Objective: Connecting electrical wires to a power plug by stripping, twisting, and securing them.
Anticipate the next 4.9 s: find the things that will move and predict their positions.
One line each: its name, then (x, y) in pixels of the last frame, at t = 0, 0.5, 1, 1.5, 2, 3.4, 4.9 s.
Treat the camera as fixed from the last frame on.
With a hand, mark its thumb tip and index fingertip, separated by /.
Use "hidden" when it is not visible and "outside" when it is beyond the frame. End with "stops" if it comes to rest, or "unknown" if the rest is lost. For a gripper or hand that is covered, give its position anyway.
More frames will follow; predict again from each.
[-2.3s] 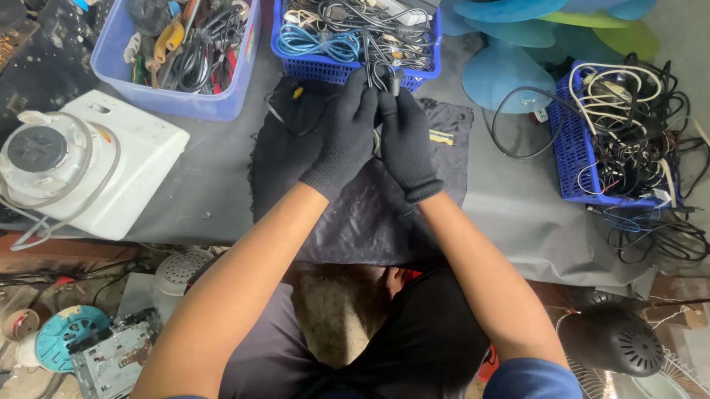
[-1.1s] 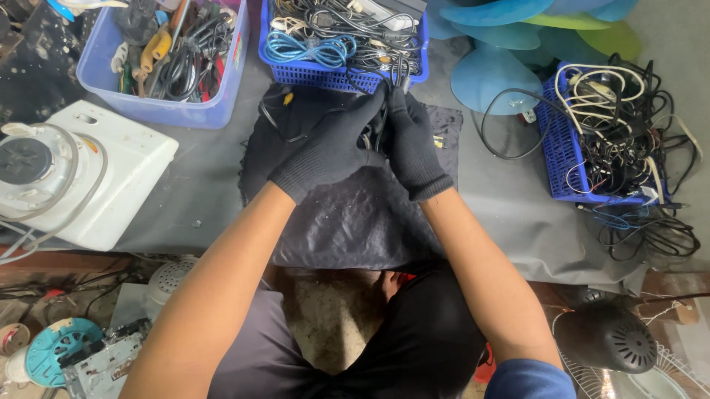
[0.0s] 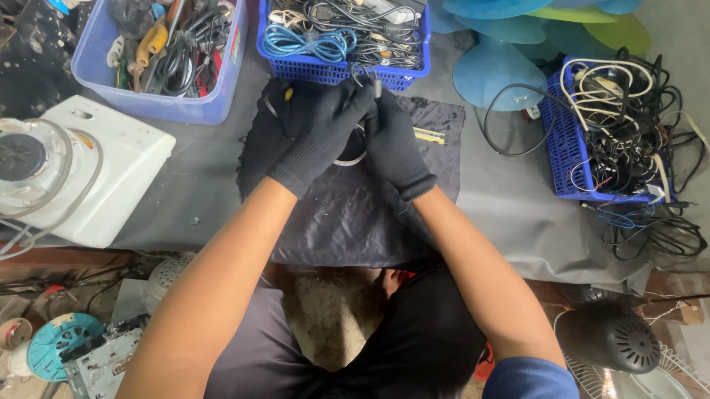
black cable with yellow plug: (364, 84) (343, 92) (344, 81) (372, 105) (367, 105) (339, 90) (339, 92)
left hand: (374, 90)/(372, 121) (356, 82)/(363, 93) (355, 80)/(358, 87) (376, 115)/(375, 119) (366, 103)/(376, 96) (343, 78)/(350, 61) (346, 77)/(350, 65)
right hand: (364, 93)/(363, 84) (351, 123)/(348, 132) (354, 118)/(364, 139) (392, 83)/(391, 73) (398, 78)/(390, 106) (366, 100)/(369, 80) (341, 125)/(357, 85)

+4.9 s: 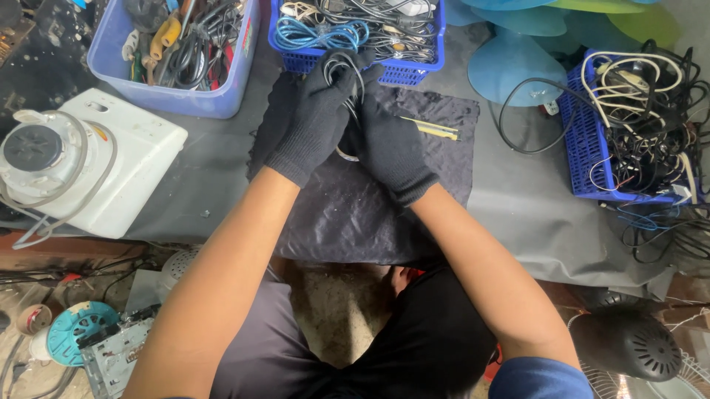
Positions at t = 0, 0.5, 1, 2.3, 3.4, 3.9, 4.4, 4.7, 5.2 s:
black cable with yellow plug: (348, 86) (350, 83) (349, 101) (282, 48) (315, 51) (345, 61) (356, 69) (386, 89) (383, 95)
roll of clear tape: (351, 151) (351, 151) (351, 151) (420, 153) (414, 168) stops
left hand: (355, 71)/(360, 58) (361, 72)/(370, 93) (336, 51)/(349, 76) (287, 29)/(306, 55) (331, 50)/(331, 73) (356, 62)/(355, 81) (365, 77)/(371, 77) (379, 90)/(367, 121) (375, 80)/(379, 85)
right hand: (350, 121)/(366, 80) (362, 128)/(368, 78) (347, 128)/(357, 131) (343, 151)/(359, 163) (360, 115)/(358, 120) (352, 114)/(365, 107) (375, 96)/(380, 101) (380, 87)/(389, 91) (394, 70)/(407, 84)

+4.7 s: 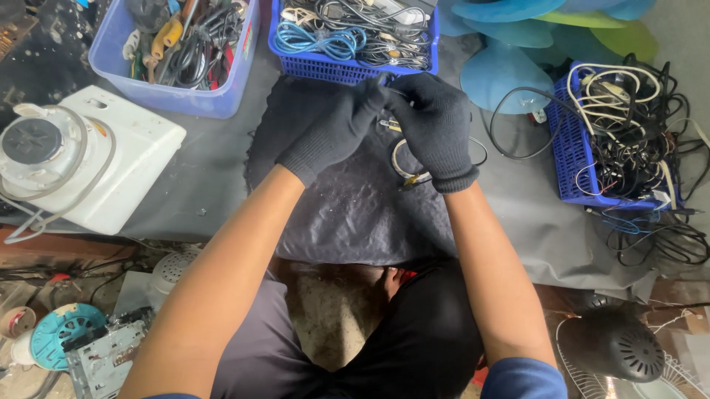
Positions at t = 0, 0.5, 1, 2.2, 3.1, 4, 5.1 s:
black cable with yellow plug: (386, 91) (383, 97) (377, 92) (359, 88) (377, 91) (384, 85) (362, 77)
left hand: (380, 91)/(367, 121) (376, 81)/(379, 88) (367, 77)/(376, 77) (360, 72)/(350, 81) (394, 99)/(398, 85) (405, 88)/(391, 105) (377, 74)/(365, 128)
right hand: (381, 89)/(389, 93) (395, 72)/(407, 87) (390, 78)/(387, 71) (352, 126)/(364, 75) (382, 80)/(377, 97) (393, 65)/(395, 87) (389, 85)/(394, 96)

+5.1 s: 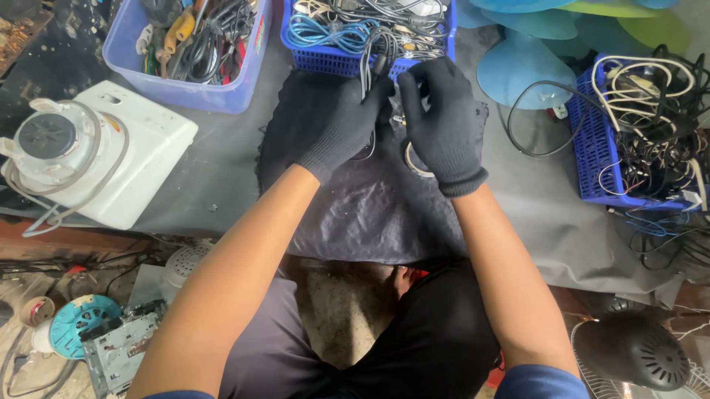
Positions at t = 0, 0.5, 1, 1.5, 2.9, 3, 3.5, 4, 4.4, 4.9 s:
black cable with yellow plug: (376, 67) (359, 62) (359, 65) (346, 65) (330, 49) (329, 49) (437, 96) (435, 125) (448, 149) (435, 116)
roll of clear tape: (422, 158) (422, 158) (422, 158) (422, 158) (422, 158) (422, 158) (422, 158) (422, 158) (443, 153) (457, 131)
left hand: (393, 63)/(378, 121) (370, 70)/(358, 102) (369, 77)/(356, 112) (360, 67)/(341, 88) (343, 44)/(353, 80) (344, 46)/(362, 86) (450, 119)/(445, 90) (448, 158)/(444, 151) (433, 172)/(419, 172) (448, 138)/(451, 130)
right hand: (405, 75)/(409, 87) (361, 153)/(372, 150) (361, 140)/(378, 147) (355, 102)/(358, 97) (352, 121)/(354, 145) (381, 116)/(400, 137) (420, 91)/(423, 81) (503, 94)/(485, 103) (483, 126)/(469, 126) (494, 118)/(485, 107)

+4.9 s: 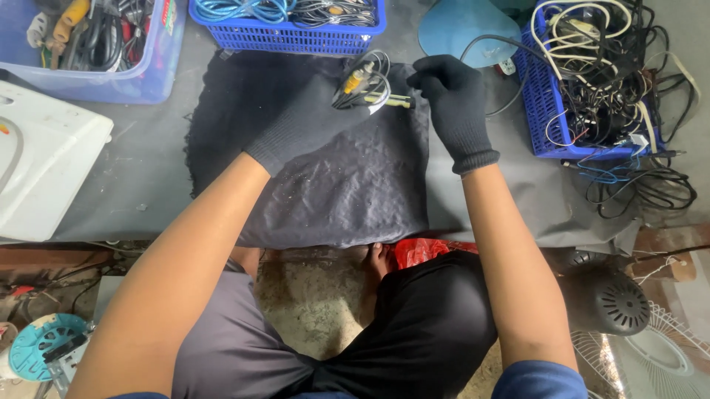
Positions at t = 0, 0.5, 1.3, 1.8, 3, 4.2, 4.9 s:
black cable with yellow plug: (358, 84) (293, 54) (309, 58) (306, 51) (303, 61) (316, 92) (328, 88)
roll of clear tape: (375, 96) (339, 77) (337, 81) (330, 74) (322, 125) (328, 133) (333, 133)
left hand: (374, 107)/(378, 98) (327, 79)/(315, 82) (328, 86)/(337, 73) (323, 69)/(326, 80) (285, 94)/(283, 81) (297, 83)/(304, 39) (308, 78)/(310, 16)
right hand: (426, 81)/(415, 70) (376, 76)/(363, 51) (353, 56)/(351, 63) (336, 66)/(339, 78) (323, 87)/(318, 94) (313, 78)/(305, 81) (296, 69)/(305, 41)

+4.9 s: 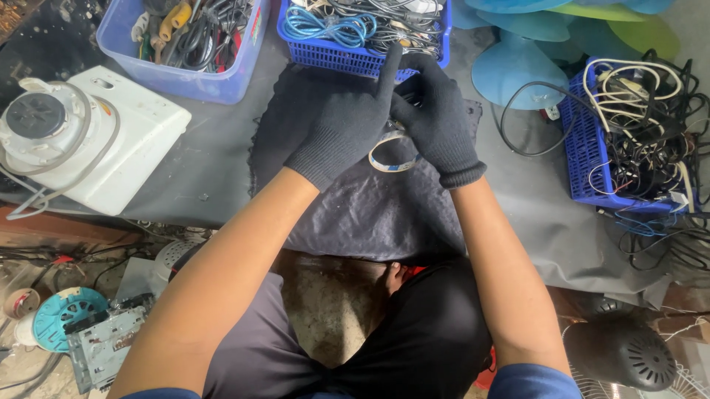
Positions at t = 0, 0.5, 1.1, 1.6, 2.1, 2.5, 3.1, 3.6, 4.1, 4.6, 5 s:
black cable with yellow plug: (399, 111) (392, 119) (398, 107) (394, 106) (395, 110) (399, 116) (410, 119) (398, 96) (395, 111) (386, 96) (381, 83)
roll of clear tape: (393, 152) (392, 153) (397, 151) (394, 152) (392, 156) (395, 162) (398, 154) (389, 135) (378, 137) (382, 128) (380, 123)
left hand: (376, 98)/(394, 46) (377, 121)/(391, 69) (374, 118)/(389, 74) (376, 118)/(373, 95) (383, 126)/(378, 94) (381, 122)/(386, 93) (387, 116)/(393, 111) (380, 109)/(386, 91) (377, 111)/(385, 99) (384, 99)/(391, 76) (376, 91)/(370, 89)
right hand: (380, 91)/(392, 67) (397, 89)/(391, 108) (404, 120)/(395, 89) (401, 123)/(397, 89) (390, 105)/(391, 94) (381, 111)/(391, 103) (405, 98)/(408, 97) (401, 115)/(416, 59) (397, 126)/(393, 102) (405, 99)/(402, 81) (399, 93)/(377, 98)

